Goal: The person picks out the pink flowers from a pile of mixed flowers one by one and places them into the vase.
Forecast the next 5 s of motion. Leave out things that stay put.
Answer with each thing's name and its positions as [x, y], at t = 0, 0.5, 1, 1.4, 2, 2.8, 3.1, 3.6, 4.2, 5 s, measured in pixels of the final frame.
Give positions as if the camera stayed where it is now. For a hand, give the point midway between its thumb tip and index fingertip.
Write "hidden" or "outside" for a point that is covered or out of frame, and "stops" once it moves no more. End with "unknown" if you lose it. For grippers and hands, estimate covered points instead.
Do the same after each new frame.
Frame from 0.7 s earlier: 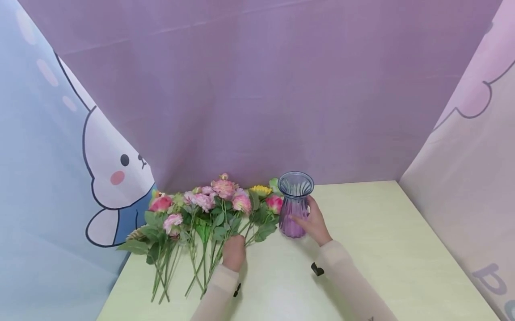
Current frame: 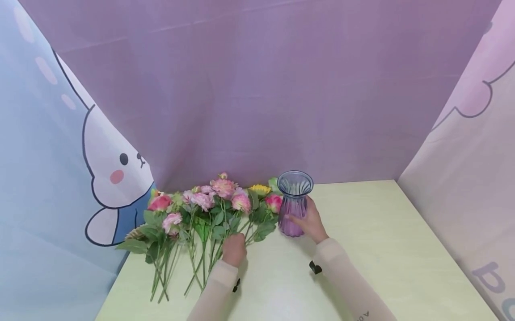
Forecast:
deep pink single rose: [274, 204] [268, 188] [263, 159] [272, 135] [307, 88] [252, 58] [269, 79] [283, 96] [308, 110] [339, 138]
left hand: [240, 248] [238, 242] [245, 219] [253, 201] [274, 170] [279, 150] [285, 160] [289, 168] [294, 175] [298, 190]

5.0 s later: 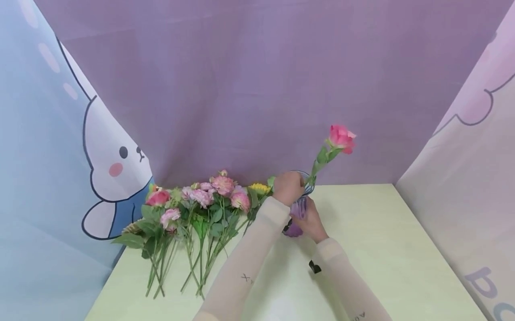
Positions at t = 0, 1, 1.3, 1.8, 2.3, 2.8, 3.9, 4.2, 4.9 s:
deep pink single rose: [340, 140] [325, 152] stops
peach-pink peony stem with two blooms and a bud: [241, 201] [241, 201] [241, 201] [241, 201] [241, 201] [246, 196] [260, 168] [271, 153] [287, 109]
left hand: [299, 190] [283, 176] [261, 184] [231, 212] [216, 236] [214, 248] [233, 226] [246, 214] [275, 180]

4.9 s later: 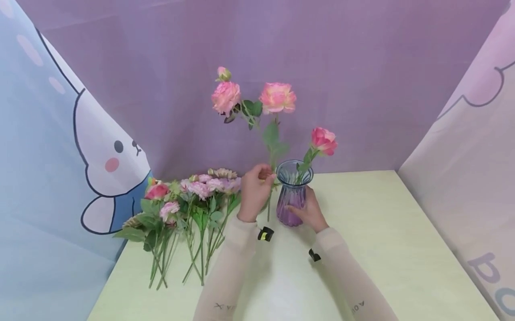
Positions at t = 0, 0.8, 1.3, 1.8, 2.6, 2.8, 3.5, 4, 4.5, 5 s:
peach-pink peony stem with two blooms and a bud: [278, 99] [249, 52] [270, 79] [295, 100] [297, 110] [297, 111] [289, 117] [281, 128] [283, 145] [283, 145]
left hand: [273, 172] [278, 137] [285, 149] [289, 161] [294, 171] [294, 172] [291, 174] [287, 173] [283, 172] [277, 171]

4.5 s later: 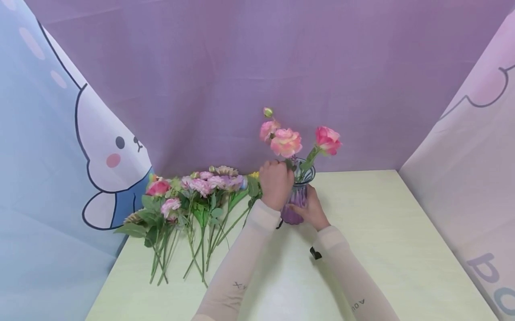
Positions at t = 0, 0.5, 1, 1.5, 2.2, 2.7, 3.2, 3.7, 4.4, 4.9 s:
pale pink peony stem with two blooms and a bud: [216, 182] [216, 182] [216, 182] [216, 182] [216, 182] [216, 182] [216, 183] [215, 181] [215, 173] [218, 161]
left hand: [285, 171] [280, 170] [255, 188] [224, 207] [204, 238] [205, 242] [208, 243] [209, 241] [210, 237] [214, 229]

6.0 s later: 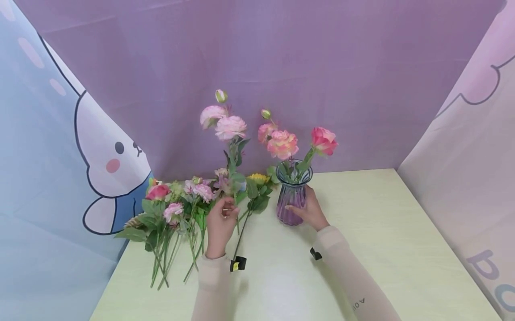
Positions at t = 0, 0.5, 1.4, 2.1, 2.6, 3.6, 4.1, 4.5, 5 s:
pale pink peony stem with two blooms and a bud: [230, 128] [238, 107] [246, 77] [252, 77] [256, 75] [268, 95] [274, 110] [270, 111] [267, 118]
left hand: [235, 206] [249, 190] [267, 167] [276, 162] [280, 158] [285, 167] [285, 168] [286, 170] [287, 174]

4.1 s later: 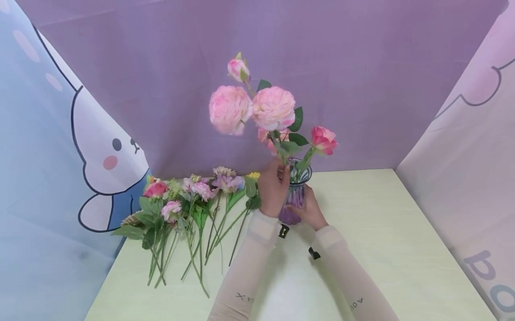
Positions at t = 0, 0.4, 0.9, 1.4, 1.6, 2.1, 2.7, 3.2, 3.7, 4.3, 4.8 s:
pale pink peony stem with two blooms and a bud: [274, 109] [270, 110] [266, 117] [263, 132] [266, 131] [270, 132] [267, 130] [274, 129] [270, 137] [279, 152] [274, 155]

